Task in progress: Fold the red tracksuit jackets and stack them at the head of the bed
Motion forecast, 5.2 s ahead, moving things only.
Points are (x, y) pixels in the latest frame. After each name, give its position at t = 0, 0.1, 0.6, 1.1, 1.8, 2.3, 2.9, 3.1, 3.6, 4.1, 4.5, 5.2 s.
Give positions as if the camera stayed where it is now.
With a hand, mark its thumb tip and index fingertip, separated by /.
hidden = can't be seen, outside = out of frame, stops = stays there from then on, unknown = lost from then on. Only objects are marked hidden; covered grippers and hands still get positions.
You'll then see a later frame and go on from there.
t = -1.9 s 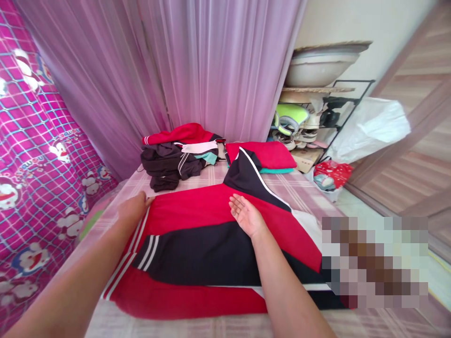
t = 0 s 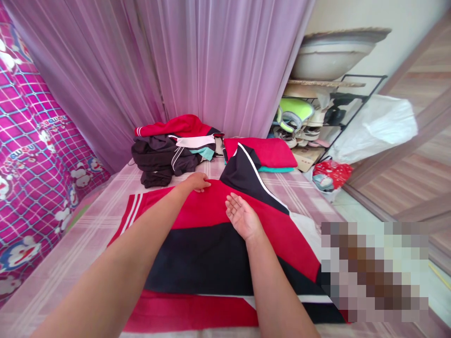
red, navy and white tracksuit jacket: (222, 249) (222, 249) (216, 247) (216, 247) (217, 242) (215, 247) (213, 246) (213, 247) (214, 246) (211, 240) (209, 244) (212, 241)
left hand: (210, 185)/(208, 186) (210, 182)/(209, 182) (195, 207)/(193, 195) (193, 206)/(192, 195) (188, 199)/(189, 192) (167, 195)/(169, 187) (165, 196)/(168, 192) (156, 198)/(160, 198) (148, 227)/(156, 227) (144, 211)/(149, 203) (144, 210)/(146, 208) (150, 224)/(157, 217)
right hand: (235, 197)/(233, 194) (235, 196)/(233, 194) (234, 197)/(233, 194) (238, 174)/(239, 170) (244, 152)/(242, 151) (273, 201)/(274, 206) (257, 200)/(247, 196) (290, 208)/(278, 200) (278, 262)/(279, 273) unknown

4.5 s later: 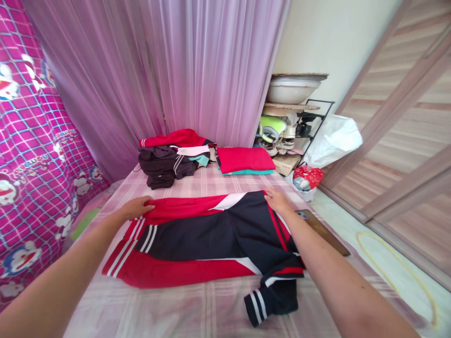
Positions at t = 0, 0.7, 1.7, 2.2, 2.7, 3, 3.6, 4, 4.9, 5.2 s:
left hand: (154, 206)/(153, 206) (160, 216)/(164, 213) (156, 207)/(160, 202) (183, 223)/(186, 215) (229, 262)/(229, 254) (219, 310)/(217, 294) (185, 272)/(187, 267) (160, 203)/(159, 205) (186, 212)/(181, 200) (188, 214)/(182, 200)
right hand: (266, 194)/(263, 189) (272, 210)/(270, 197) (245, 203)/(245, 197) (282, 260)/(277, 257) (252, 245)/(246, 238) (265, 239)/(258, 236) (271, 219)/(256, 215) (259, 204)/(262, 209) (212, 210)/(211, 201) (236, 202)/(241, 195)

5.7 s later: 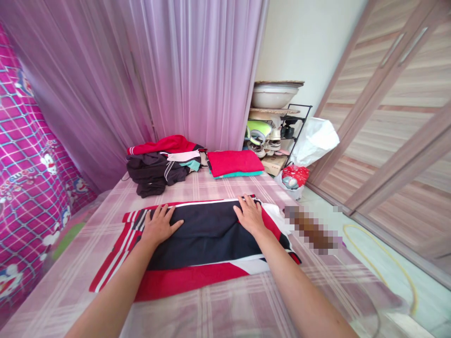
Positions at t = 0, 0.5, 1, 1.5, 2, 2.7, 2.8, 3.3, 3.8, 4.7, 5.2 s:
left hand: (181, 219)/(174, 206) (174, 215)/(171, 209) (174, 214)/(171, 209) (174, 214)/(172, 210) (174, 215)/(172, 212) (174, 216)/(174, 215) stops
right hand: (236, 207)/(237, 197) (242, 228)/(238, 221) (242, 229)/(238, 223) stops

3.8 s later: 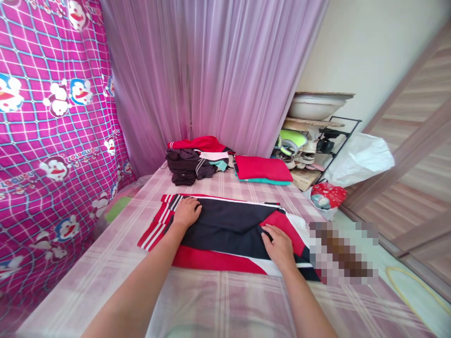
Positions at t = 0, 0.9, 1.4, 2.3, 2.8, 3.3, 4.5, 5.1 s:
red, navy and white tracksuit jacket: (227, 232) (227, 232) (227, 232) (227, 232) (227, 232) (227, 232) (235, 231) (252, 234)
left hand: (201, 206)/(200, 205) (201, 206)/(201, 205) (200, 206)/(201, 205) (201, 206)/(201, 205) (195, 203)/(197, 200) (159, 204)/(159, 206) (189, 186)/(185, 187) (240, 203)/(240, 207)
right hand: (265, 232)/(260, 227) (265, 233)/(261, 228) (264, 233)/(260, 228) (264, 233)/(260, 227) (264, 231)/(259, 225) (202, 235)/(196, 232) (183, 241)/(179, 232) (252, 243)/(254, 240)

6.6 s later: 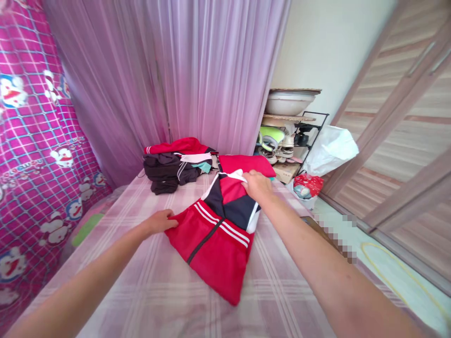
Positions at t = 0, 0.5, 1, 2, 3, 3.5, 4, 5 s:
red, navy and white tracksuit jacket: (218, 228) (210, 224) (211, 233) (213, 239) (212, 232) (213, 230) (213, 234) (212, 235)
left hand: (179, 224)/(175, 223) (177, 230)/(173, 234) (180, 252)/(169, 260) (198, 205)/(195, 196) (182, 234)/(184, 235) (177, 231)/(176, 236) (179, 231)/(176, 242) (204, 240)/(201, 225)
right hand: (245, 184)/(243, 177) (240, 219)/(243, 213) unknown

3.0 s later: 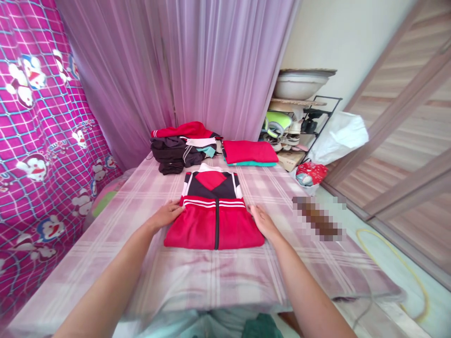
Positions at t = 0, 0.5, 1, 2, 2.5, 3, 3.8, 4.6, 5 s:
left hand: (188, 205)/(189, 208) (183, 204)/(182, 209) (185, 204)/(183, 214) (207, 213)/(204, 201) (205, 212)/(201, 201) (203, 212)/(199, 203) (211, 221)/(209, 209) (201, 210)/(199, 204) (195, 209)/(193, 201)
right hand: (246, 207)/(243, 210) (248, 207)/(247, 210) (240, 203)/(241, 214) (218, 216)/(220, 202) (226, 215)/(227, 203) (224, 221)/(224, 208) (224, 221)/(224, 209) (245, 221)/(238, 217) (245, 221)/(238, 217)

